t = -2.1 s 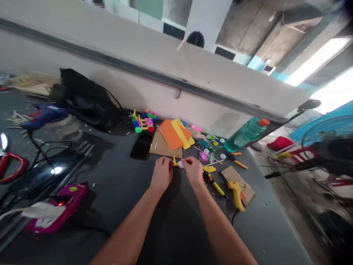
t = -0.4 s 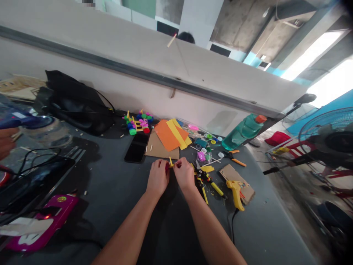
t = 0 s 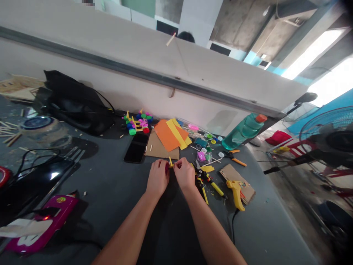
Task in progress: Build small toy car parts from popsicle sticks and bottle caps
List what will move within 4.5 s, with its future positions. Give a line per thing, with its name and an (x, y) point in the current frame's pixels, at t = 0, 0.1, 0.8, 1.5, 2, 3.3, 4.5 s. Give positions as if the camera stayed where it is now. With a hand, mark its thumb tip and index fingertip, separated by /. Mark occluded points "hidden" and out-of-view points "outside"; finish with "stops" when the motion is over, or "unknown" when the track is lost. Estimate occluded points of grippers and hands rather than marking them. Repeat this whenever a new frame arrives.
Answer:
left hand: (167, 170)/(169, 165) (167, 170)/(169, 165) (166, 170)/(167, 159) (165, 169)/(167, 160) (177, 173)/(177, 168) (177, 171)/(180, 172) (174, 172)/(177, 175)
right hand: (177, 164)/(177, 165) (177, 164)/(178, 165) (177, 164)/(178, 165) (177, 162)/(179, 163) (182, 165)/(185, 170) (180, 168)/(178, 167) (180, 170)/(179, 168)

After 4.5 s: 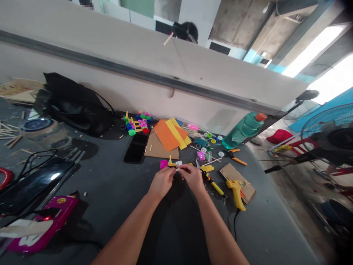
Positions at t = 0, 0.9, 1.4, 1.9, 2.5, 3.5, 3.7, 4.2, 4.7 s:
short wooden stick: (177, 169) (178, 168) (177, 166) (177, 165) (181, 157) (156, 149) stops
short wooden stick: (146, 149) (146, 149) (146, 149) (146, 149) (146, 149) (146, 149) (146, 149) (150, 148) (178, 136)
left hand: (174, 172)/(177, 175) (175, 172)/(177, 169) (174, 172)/(178, 171) (174, 171)/(177, 170) (171, 170)/(174, 168) (171, 174)/(175, 173) stops
right hand: (179, 170)/(178, 168) (181, 166)/(180, 166) (180, 161)/(180, 160) (180, 161)/(180, 160) (183, 156)/(182, 155) (157, 147)/(155, 149) (156, 147)/(156, 147) (150, 152)/(153, 149) (176, 135)/(180, 135)

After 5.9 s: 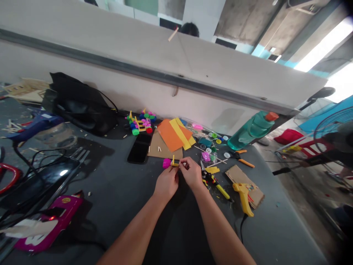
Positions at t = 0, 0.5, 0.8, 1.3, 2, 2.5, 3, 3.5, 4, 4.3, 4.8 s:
short wooden stick: (161, 149) (161, 149) (161, 149) (161, 149) (176, 153) (191, 157) (186, 169) stops
short wooden stick: (178, 164) (178, 164) (178, 165) (179, 168) (185, 174) (181, 169) stops
left hand: (177, 173)/(180, 169) (176, 173)/(180, 168) (177, 173)/(180, 168) (178, 172)/(180, 174) (182, 177)/(182, 180) (182, 166)/(184, 173) (186, 169)/(186, 175) stops
right hand: (182, 164)/(180, 163) (181, 164)/(180, 163) (181, 164)/(180, 163) (183, 148)/(181, 148) (159, 150)/(160, 149) (191, 155)/(191, 152) (186, 168)/(187, 169) (185, 169)/(185, 168) (185, 168)/(186, 171) (186, 168)/(186, 171) (189, 166)/(188, 167)

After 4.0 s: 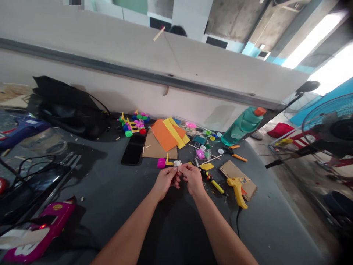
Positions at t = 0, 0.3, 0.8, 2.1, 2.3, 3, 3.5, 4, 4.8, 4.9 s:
short wooden stick: (179, 168) (180, 167) (181, 166) (175, 162) (174, 162) (155, 147) (157, 147) stops
short wooden stick: (177, 169) (177, 168) (177, 167) (187, 186) stops
short wooden stick: (147, 146) (147, 146) (147, 146) (147, 146) (147, 146) (147, 146) (141, 148) stops
left hand: (179, 167)/(180, 175) (180, 170)/(180, 176) (178, 169)/(179, 175) (182, 190)/(178, 195) (182, 190)/(178, 195) (182, 192)/(181, 197) stops
right hand: (179, 166)/(180, 169) (179, 166)/(180, 169) (183, 164)/(181, 165) (175, 162)/(173, 163) (175, 163)/(173, 163) (154, 147)/(155, 146) (149, 148)/(146, 147) (155, 148)/(152, 148) (147, 152)/(145, 146) (146, 153)/(145, 147)

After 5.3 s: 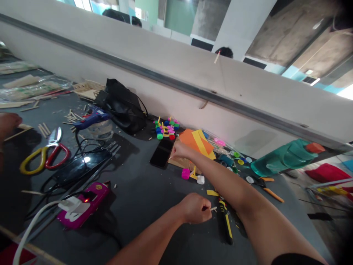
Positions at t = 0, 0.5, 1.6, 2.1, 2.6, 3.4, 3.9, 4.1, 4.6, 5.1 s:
short wooden stick: (213, 208) (208, 185) (212, 194) (212, 195) (212, 193) (212, 194) (210, 190) (210, 192) (209, 192) (208, 184)
short wooden stick: (190, 168) (220, 191) (220, 194) (219, 195) (217, 194) (217, 194) (213, 191) (212, 195) (211, 192) (212, 185)
left hand: (207, 213)/(203, 216) (211, 189)/(210, 199) (215, 198)/(211, 207) (215, 198)/(210, 206) (217, 198)/(209, 206) (216, 197)/(208, 206) (211, 194)/(207, 204) (210, 198)/(206, 206) (210, 197)/(206, 204) (211, 188)/(210, 198)
right hand: (172, 158)/(174, 155) (221, 193)/(220, 191) (217, 193)/(214, 196) (218, 193)/(216, 197) (215, 195)/(212, 193) (215, 195)/(212, 193) (222, 171)/(219, 168) (196, 157)/(193, 155) (191, 156)/(191, 153) (222, 192)/(221, 190)

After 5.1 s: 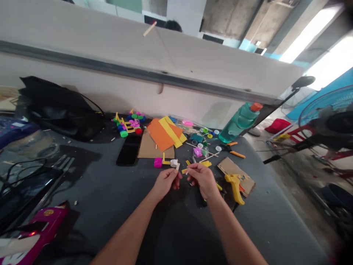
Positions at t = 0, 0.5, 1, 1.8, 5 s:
left hand: (179, 170)/(181, 179) (181, 173)/(182, 182) (182, 174)/(179, 184) (181, 174)/(180, 183) (177, 173)/(172, 183)
right hand: (188, 170)/(189, 168) (183, 170)/(184, 172) (182, 171)/(181, 174) (182, 172)/(182, 175) unknown

